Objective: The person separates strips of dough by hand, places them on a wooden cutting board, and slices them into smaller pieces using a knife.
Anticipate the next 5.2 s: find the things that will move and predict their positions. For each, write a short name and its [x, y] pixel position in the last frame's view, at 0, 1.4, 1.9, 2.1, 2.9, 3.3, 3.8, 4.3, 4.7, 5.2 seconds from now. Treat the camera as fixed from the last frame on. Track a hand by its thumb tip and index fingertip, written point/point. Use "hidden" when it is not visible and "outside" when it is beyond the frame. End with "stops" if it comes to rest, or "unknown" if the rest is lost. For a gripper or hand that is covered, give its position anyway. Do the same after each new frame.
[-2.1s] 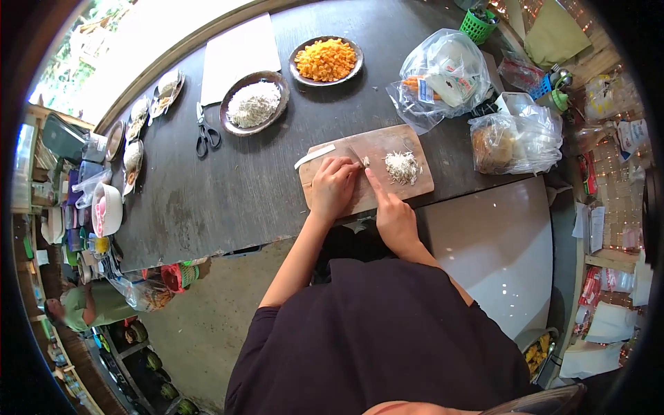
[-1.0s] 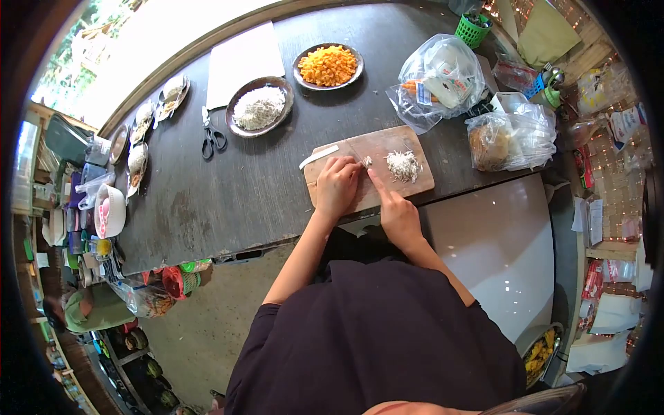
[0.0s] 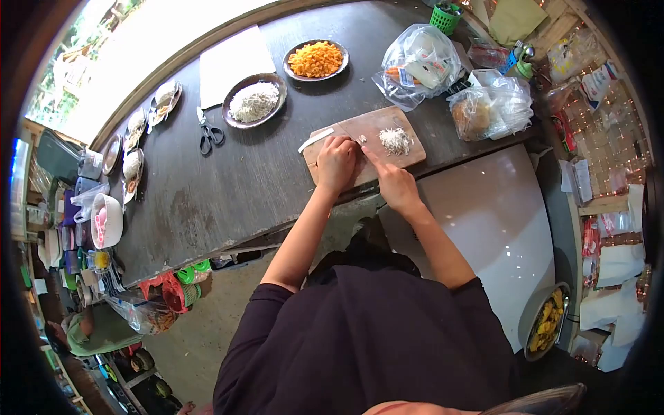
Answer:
green-handled knife: [359, 144] [359, 145] [375, 133] [364, 146] [360, 139] [356, 137] [355, 139] [355, 140] [354, 139] [360, 140]
left hand: [353, 147]/[353, 144] [352, 146]/[354, 143] [355, 146]/[354, 143] [354, 146]/[354, 142] [353, 149]/[356, 142] [350, 155]/[355, 146] [351, 155]/[357, 143] [350, 157]/[355, 145] [355, 164]/[357, 142] [356, 169]/[355, 142]
right hand: [384, 171]/[364, 144] [380, 171]/[365, 147] [390, 162]/[380, 132] [386, 174]/[372, 144] [375, 166]/[366, 139] [368, 165]/[362, 138] [366, 166]/[363, 138] [366, 166]/[361, 139] [365, 167]/[361, 139] [366, 168]/[370, 136]

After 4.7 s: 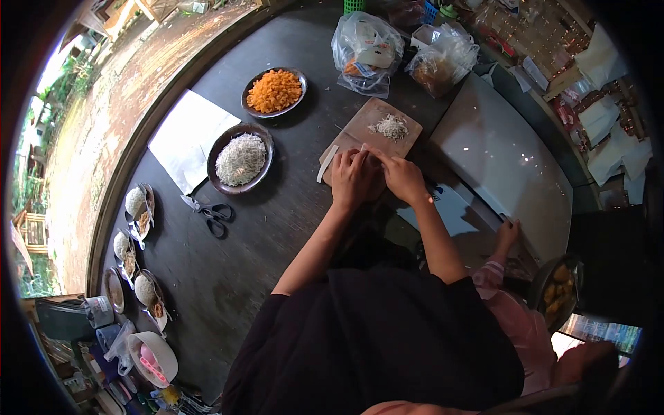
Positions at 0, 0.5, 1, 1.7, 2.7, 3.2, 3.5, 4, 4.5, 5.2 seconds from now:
green-handled knife: [362, 144] [367, 143] [368, 146] [380, 131] [354, 164] [383, 147] [377, 143] [370, 129] [343, 142] [322, 150]
white dough strip: [363, 150] [364, 152] [364, 152] [363, 153] [326, 189] [328, 186] [328, 187] [326, 188] [305, 210] [292, 220]
right hand: [384, 163]/[368, 141] [384, 164]/[375, 134] [384, 167]/[386, 130] [397, 142]/[408, 115] [373, 180]/[384, 168] [393, 165]/[401, 163] [388, 164]/[395, 163] [379, 150]/[385, 149] [361, 165]/[366, 162] [338, 162]/[345, 159]

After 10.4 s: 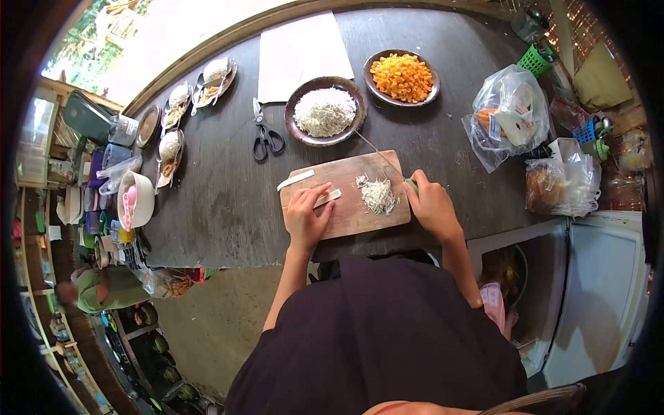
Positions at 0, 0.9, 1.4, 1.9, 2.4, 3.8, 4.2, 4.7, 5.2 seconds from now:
green-handled knife: [389, 163] [348, 193] [342, 195] [341, 197] [341, 196] [338, 188] [339, 187] [339, 189] [335, 195]
left hand: [331, 200]/[328, 183] [330, 199]/[321, 171] [329, 202]/[322, 173] [322, 212]/[321, 184] [322, 213]/[321, 187] [325, 207]/[324, 184] [324, 207]/[324, 187] [325, 204]/[321, 181] [325, 204]/[325, 191]
right hand: [404, 182]/[413, 181] [361, 218]/[373, 216] [349, 224]/[361, 223] [343, 224]/[355, 224] [341, 223]/[354, 222] [344, 217]/[351, 199] [344, 217]/[350, 200] [346, 217]/[353, 201] [344, 224]/[348, 206]

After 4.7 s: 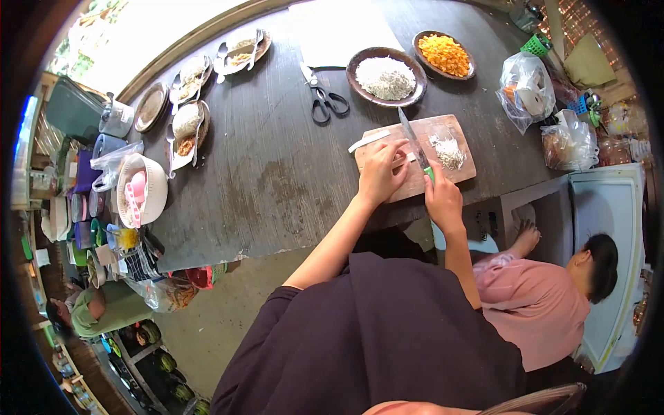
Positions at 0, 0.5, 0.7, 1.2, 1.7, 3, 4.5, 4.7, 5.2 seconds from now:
left hand: [407, 162]/[407, 138] [406, 162]/[408, 148] [407, 162]/[411, 154] stops
right hand: [427, 174]/[430, 158] [430, 179]/[432, 161] [429, 183]/[431, 162] [427, 187]/[429, 162] [429, 188]/[431, 163] [427, 194]/[422, 166] stops

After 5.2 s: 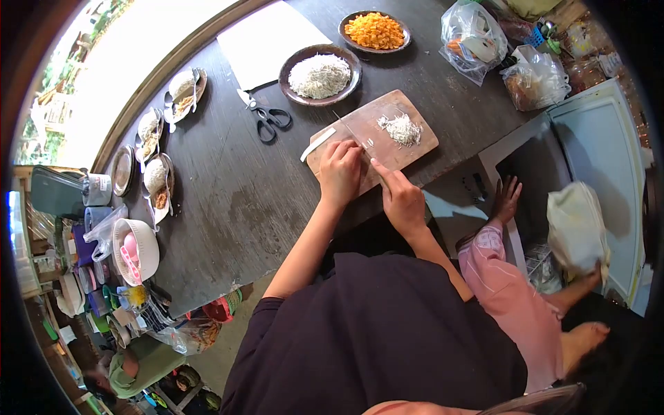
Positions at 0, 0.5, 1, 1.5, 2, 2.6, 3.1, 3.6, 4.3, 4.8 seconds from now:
green-handled knife: [363, 148] [363, 149] [367, 151] [365, 153] [362, 150] [360, 147] [361, 148] [364, 149] [371, 139] [379, 140]
right hand: [386, 183]/[374, 157] [385, 181]/[373, 158] [389, 180]/[378, 158] [385, 183]/[373, 161] [384, 181]/[371, 160] [383, 177]/[370, 156] [382, 177]/[368, 156] [385, 180]/[373, 157] [390, 168]/[380, 142] [394, 171]/[387, 145]

